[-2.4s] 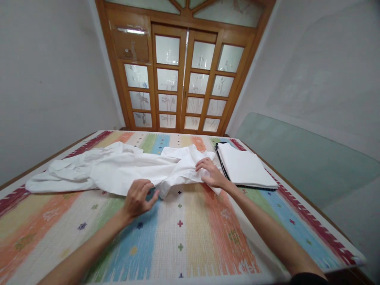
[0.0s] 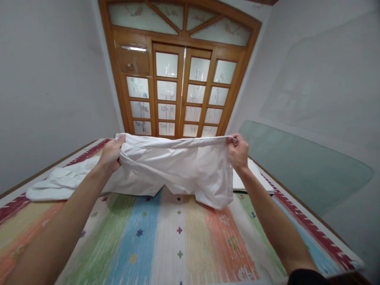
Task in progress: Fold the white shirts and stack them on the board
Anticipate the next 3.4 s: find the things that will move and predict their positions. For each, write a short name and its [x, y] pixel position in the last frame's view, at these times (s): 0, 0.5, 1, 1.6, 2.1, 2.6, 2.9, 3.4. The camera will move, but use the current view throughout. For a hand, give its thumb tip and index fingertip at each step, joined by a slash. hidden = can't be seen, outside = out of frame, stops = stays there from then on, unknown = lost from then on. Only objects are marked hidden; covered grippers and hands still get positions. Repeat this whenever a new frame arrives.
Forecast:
white button-up shirt: [175, 165] [183, 175] [181, 194] [181, 178] [183, 173] [185, 171] [183, 165] [186, 171]
left hand: [128, 133]/[129, 139] [144, 132]/[145, 138] [167, 169]/[164, 170] [161, 155]/[163, 155] [162, 183]/[163, 181] [145, 162]/[148, 161] [87, 146]/[86, 142] [172, 186]/[171, 184]
right hand: [227, 136]/[226, 142] [211, 137]/[211, 137] unknown

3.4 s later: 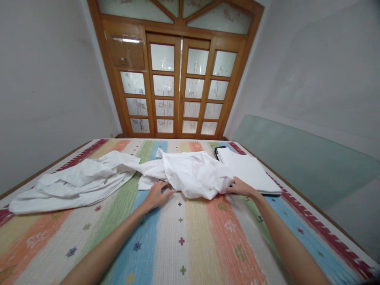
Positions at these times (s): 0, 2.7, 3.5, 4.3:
white button-up shirt: [187, 174] [193, 200] [189, 200] [185, 208]
left hand: [173, 191]/[171, 189] [158, 200]/[172, 192] [131, 214]/[135, 195] [116, 224]/[121, 208]
right hand: [224, 190]/[220, 182] [164, 177]/[161, 169] [167, 163]/[170, 156] [174, 165]/[176, 167]

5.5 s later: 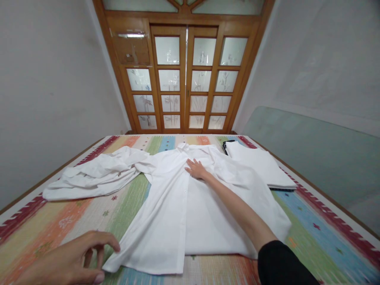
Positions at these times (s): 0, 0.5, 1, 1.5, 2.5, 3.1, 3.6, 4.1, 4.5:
white button-up shirt: [193, 207] [193, 203] [190, 194] [189, 189] [192, 185] [194, 194] [185, 196] [183, 196] [180, 197]
left hand: [105, 271]/[114, 248] [151, 171]/[151, 167] [146, 159]/[140, 151] [144, 190]/[146, 187] [128, 215]/[125, 202] [142, 223]/[131, 226] [149, 206]/[145, 210] [132, 190]/[128, 194] [130, 195]/[123, 194]
right hand: [186, 169]/[186, 162] [187, 171]/[189, 164] [185, 161]/[187, 156] [233, 180]/[233, 170] [280, 194]/[284, 197] [267, 193]/[266, 191] [219, 224]/[202, 221] [220, 233]/[203, 211] [210, 209]/[213, 194]

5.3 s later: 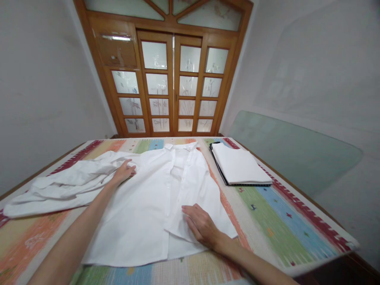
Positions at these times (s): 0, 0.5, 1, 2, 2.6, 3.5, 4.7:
right hand: [188, 222]/[181, 212] [196, 221]/[198, 197] [199, 230]/[200, 202] [201, 247]/[195, 214] [188, 249]/[191, 253] [200, 165]/[202, 161] [173, 162]/[172, 160]

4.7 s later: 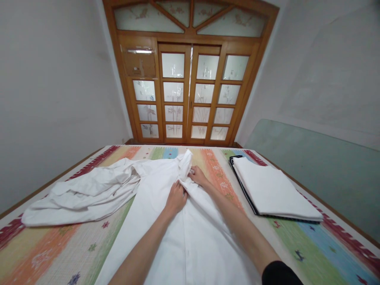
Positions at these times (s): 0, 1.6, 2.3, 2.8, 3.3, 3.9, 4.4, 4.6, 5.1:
white button-up shirt: [181, 218] [186, 218] [187, 220] [187, 221] [187, 220] [187, 223] [188, 229] stops
left hand: [185, 192]/[187, 183] [186, 191]/[185, 183] [188, 192]/[186, 183] [188, 192]/[186, 183] [188, 193]/[187, 183] [189, 196]/[184, 185] [193, 202]/[187, 190] [187, 197]/[183, 187] [160, 187]/[156, 180]
right hand: [189, 175]/[188, 173] [247, 165]/[250, 159] [251, 189]/[256, 173] [275, 163]/[275, 165] unknown

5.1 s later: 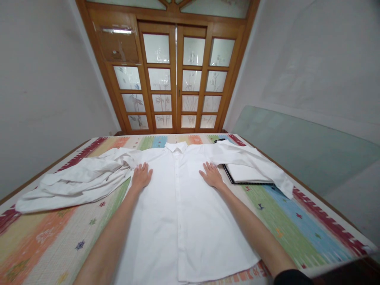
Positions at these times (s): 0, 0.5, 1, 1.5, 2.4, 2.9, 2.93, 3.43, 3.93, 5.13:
white button-up shirt: [178, 200] [180, 200] [180, 200] [179, 192] [178, 190] [178, 188] [178, 188] [178, 195] [180, 201] [181, 205]
left hand: [151, 171]/[147, 165] [167, 172]/[163, 166] [166, 163]/[163, 158] [159, 153]/[158, 152] [166, 153]/[167, 149] [165, 150]/[166, 149] [165, 150]/[165, 149] [165, 161]/[161, 156] [169, 176]/[165, 168] [134, 182]/[132, 183]
right hand: [201, 171]/[204, 164] [186, 174]/[191, 167] [180, 201]/[178, 186] [180, 205]/[174, 190] [179, 205]/[174, 190] [179, 205]/[174, 189] [179, 205]/[175, 189] [180, 198]/[179, 184] [180, 200]/[179, 185] [233, 194]/[231, 190]

